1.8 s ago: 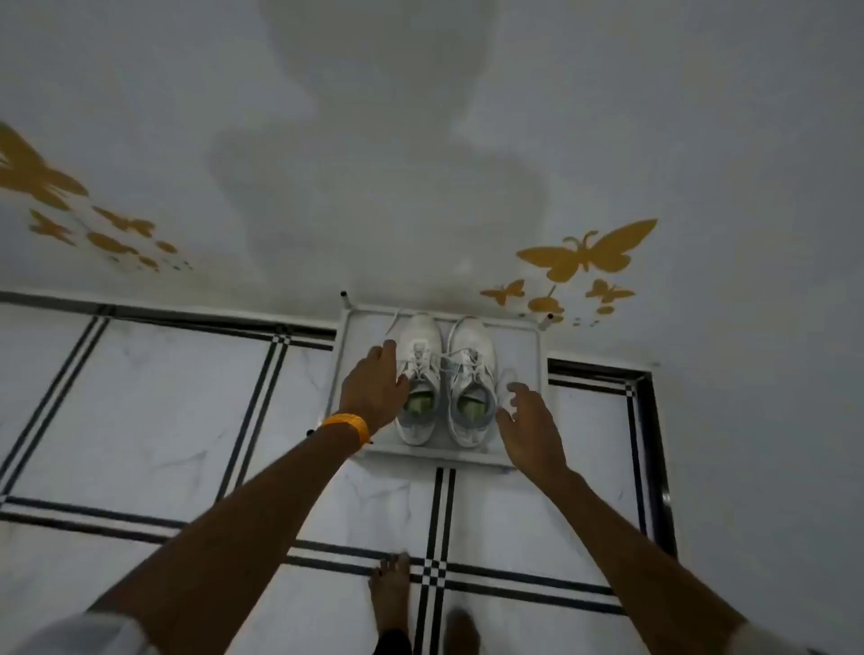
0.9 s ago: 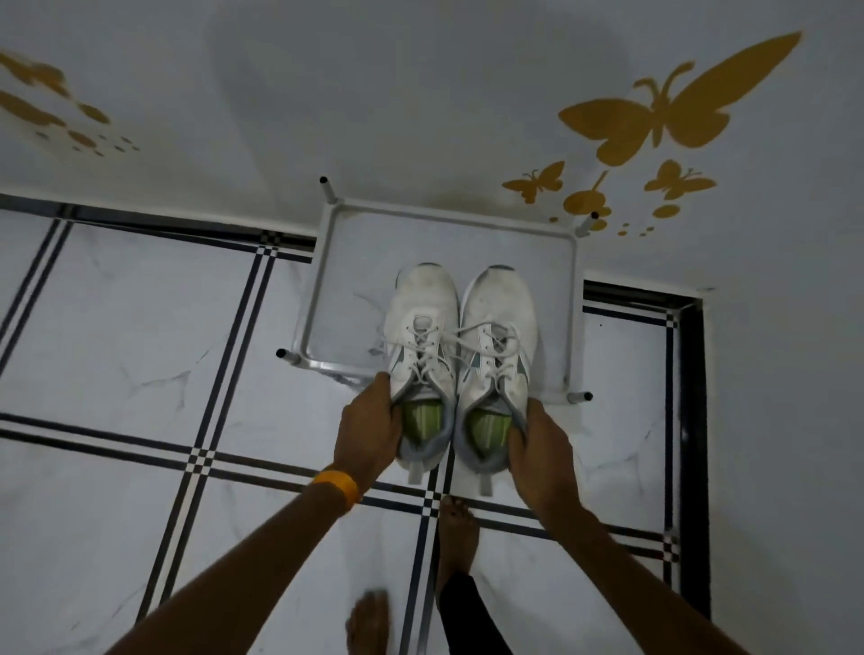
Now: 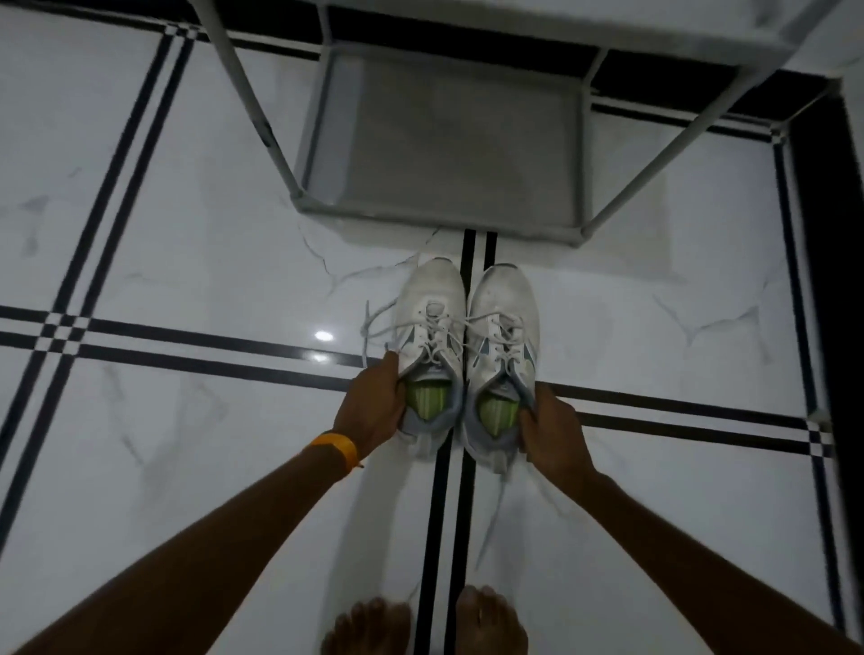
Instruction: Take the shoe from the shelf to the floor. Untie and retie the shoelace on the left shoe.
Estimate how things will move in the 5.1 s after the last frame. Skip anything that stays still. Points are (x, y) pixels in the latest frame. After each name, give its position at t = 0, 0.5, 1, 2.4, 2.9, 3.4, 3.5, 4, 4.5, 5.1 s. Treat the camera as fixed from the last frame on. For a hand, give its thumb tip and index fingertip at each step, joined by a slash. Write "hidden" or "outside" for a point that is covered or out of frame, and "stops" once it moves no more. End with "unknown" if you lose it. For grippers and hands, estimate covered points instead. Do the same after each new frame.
left hand: (403, 373)/(403, 363) (422, 342)/(423, 343) (439, 359)/(412, 364) (471, 318)/(456, 301) (474, 280)/(462, 294) (473, 267)/(463, 244) (485, 294)/(476, 286) (465, 276)/(452, 301) (293, 304)/(283, 284) (421, 356)/(420, 355)
right hand: (524, 406)/(524, 403) (460, 357)/(458, 354) (451, 376)/(497, 385) (447, 270)/(475, 293) (495, 269)/(496, 279) (535, 189)/(513, 180) (517, 214)/(499, 199) (440, 329)/(465, 295) (632, 330)/(625, 335) (450, 358)/(449, 356)

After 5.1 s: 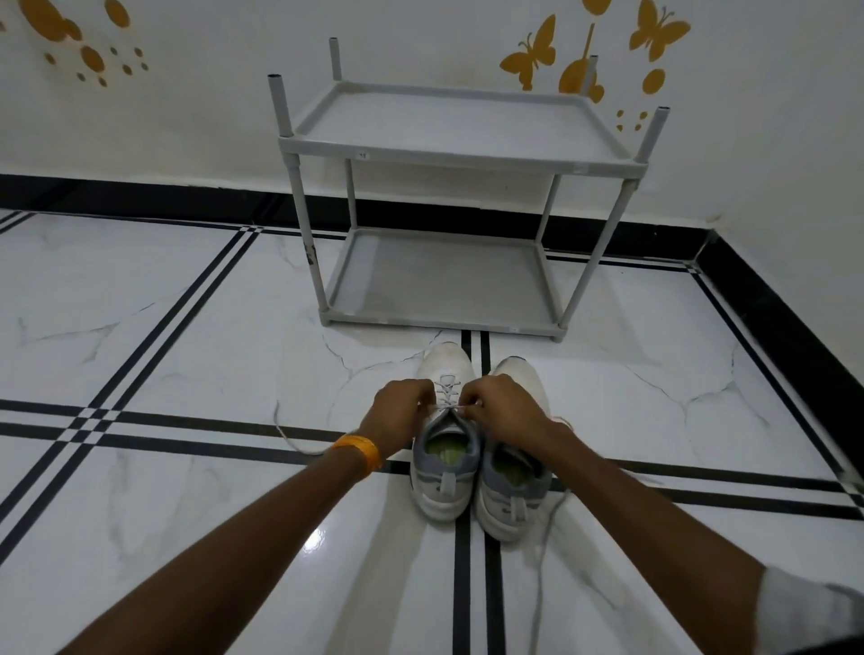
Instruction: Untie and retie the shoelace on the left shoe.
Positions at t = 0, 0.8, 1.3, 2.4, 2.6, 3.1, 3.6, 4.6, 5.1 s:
left hand: (432, 410)/(431, 409) (421, 411)/(408, 422) (449, 376)/(450, 376) (460, 379)/(437, 369) (456, 383)/(449, 384) (457, 393)/(453, 391) (446, 388)/(450, 403) (393, 396)/(396, 396) (378, 419)/(374, 405)
right hand: (459, 410)/(458, 409) (476, 371)/(474, 394) (454, 391)/(453, 382) (457, 396)/(466, 380) (456, 393)/(467, 380) (463, 397)/(458, 394) (461, 391)/(455, 388) (503, 404)/(507, 417) (510, 423)/(510, 414)

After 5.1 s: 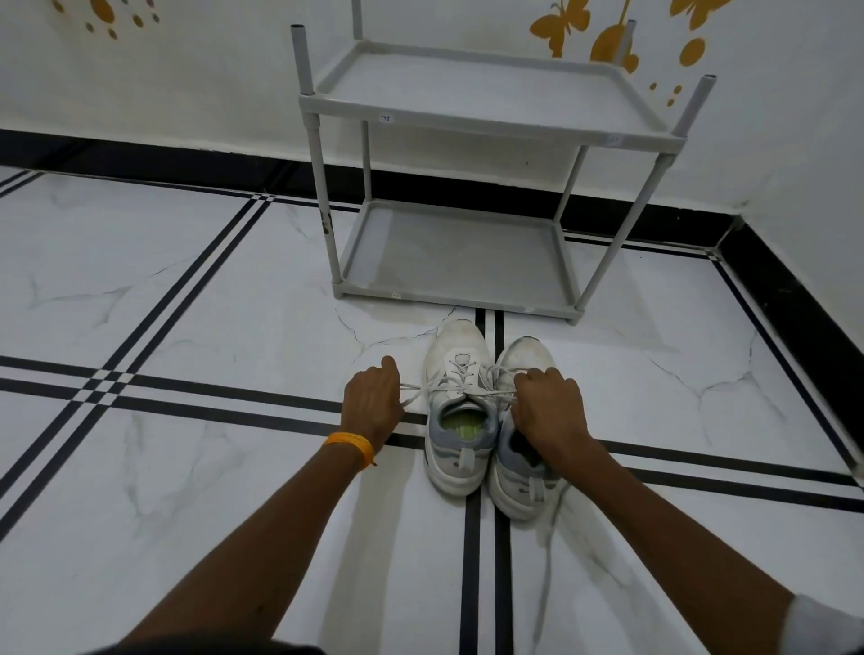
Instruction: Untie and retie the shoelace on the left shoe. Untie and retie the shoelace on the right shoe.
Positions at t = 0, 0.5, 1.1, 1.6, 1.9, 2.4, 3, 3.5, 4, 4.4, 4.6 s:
white and grey sneaker: (460, 404) (460, 404) (460, 404) (460, 404) (460, 404) (450, 408) (382, 399) stops
white and grey sneaker: (524, 428) (524, 428) (524, 428) (524, 428) (524, 428) (524, 428) (527, 425) (528, 418) (500, 415) stops
left hand: (391, 393)/(387, 378) (397, 377)/(392, 378) (395, 394)/(392, 391) (462, 383)/(453, 388) (457, 397)/(450, 385) (433, 412)/(438, 384) (436, 370)/(447, 343) (506, 391)/(503, 398) (487, 401)/(473, 405) (495, 417)/(470, 408) (495, 415)/(475, 408)
right hand: (525, 402)/(525, 393) (521, 406)/(517, 390) (512, 389)/(521, 391) (488, 395)/(484, 390) (489, 389)/(487, 402) (479, 405)/(479, 403) (508, 381)/(509, 369) (561, 417)/(563, 426) (511, 416)/(539, 415) (497, 408)/(537, 420) (494, 410)/(537, 425)

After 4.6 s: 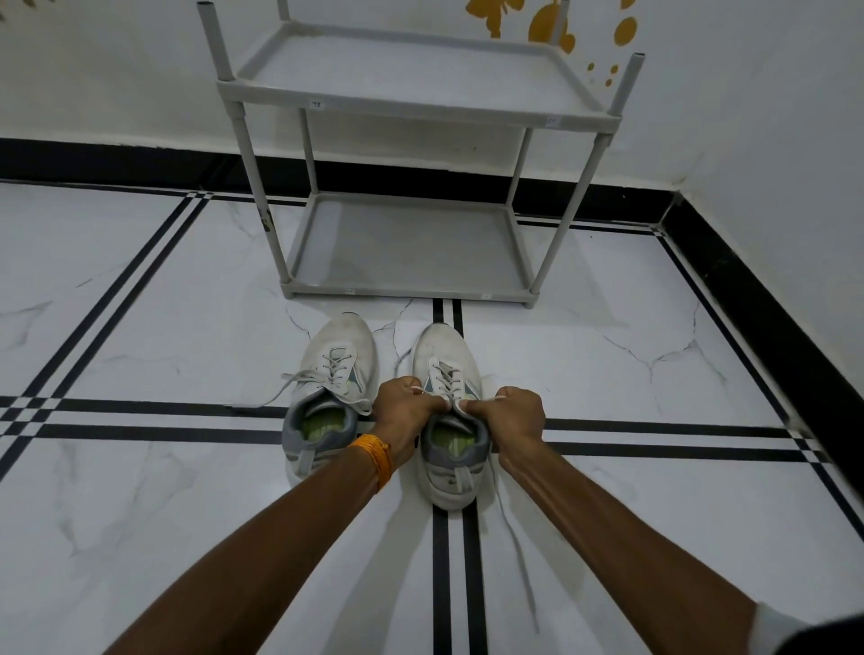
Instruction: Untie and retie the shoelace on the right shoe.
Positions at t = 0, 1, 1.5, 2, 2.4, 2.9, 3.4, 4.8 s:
left hand: (455, 407)/(435, 402) (503, 361)/(486, 350) (476, 287)/(466, 318) (456, 308)/(462, 289) (473, 328)/(469, 344) (448, 293)/(452, 319) (369, 364)/(371, 351) (412, 387)/(407, 401)
right hand: (454, 401)/(496, 412) (455, 270)/(483, 294) (462, 312)/(470, 319) (485, 200)/(476, 211) (477, 296)/(475, 301) (470, 304)/(475, 319) (524, 408)/(533, 409) (464, 365)/(458, 384)

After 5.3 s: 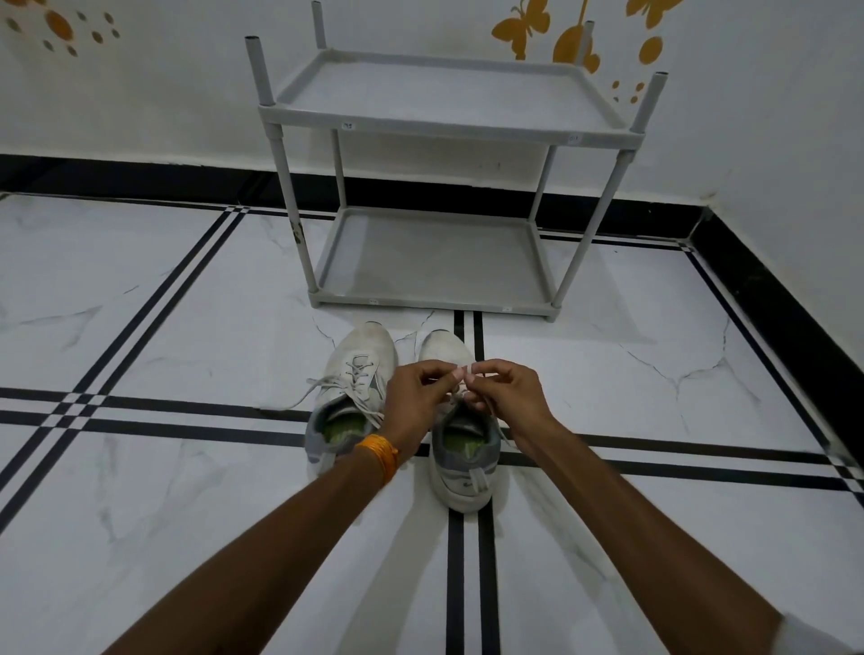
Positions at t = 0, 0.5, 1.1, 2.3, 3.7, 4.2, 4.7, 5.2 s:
left hand: (459, 369)/(465, 371) (461, 377)/(447, 370) (472, 381)/(455, 371) (463, 378)/(463, 384) (416, 398)/(415, 398) (405, 378)/(403, 364) (398, 378)/(392, 375) (401, 383)/(396, 379)
right hand: (468, 376)/(467, 370) (472, 389)/(463, 376) (472, 386)/(480, 372) (489, 381)/(475, 385) (513, 402)/(518, 419) (522, 407)/(531, 414) (533, 418)/(540, 426) (532, 425)/(539, 434)

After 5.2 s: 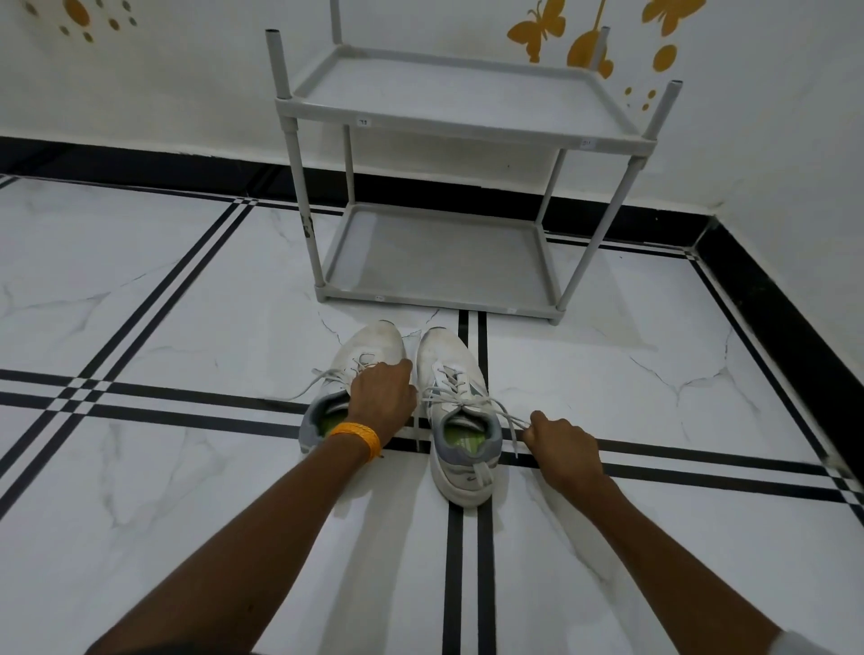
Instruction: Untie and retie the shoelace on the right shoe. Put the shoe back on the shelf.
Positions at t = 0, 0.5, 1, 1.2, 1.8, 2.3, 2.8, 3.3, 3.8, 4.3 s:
white and grey sneaker: (351, 398) (351, 398) (351, 398) (351, 398) (356, 404) (398, 359) (428, 183) outside outside (464, 11)
white and grey sneaker: (459, 413) (459, 413) (459, 413) (459, 413) (451, 414) (464, 369) (545, 174) outside outside outside
left hand: (406, 379)/(401, 375) (447, 402)/(456, 392) (428, 413)/(433, 410) (428, 414)/(429, 413) (337, 422)/(326, 392) (377, 373)/(375, 348) (395, 211)/(387, 179) outside (439, 2)/outside (458, 19)/(427, 27)
right hand: (534, 426)/(540, 436) (476, 404)/(482, 405) (487, 446)/(492, 422) (493, 462)/(495, 430) (475, 417)/(479, 416) (492, 385)/(487, 375) (593, 240)/(572, 225) outside (556, 30)/(551, 30) (543, 28)/(552, 46)

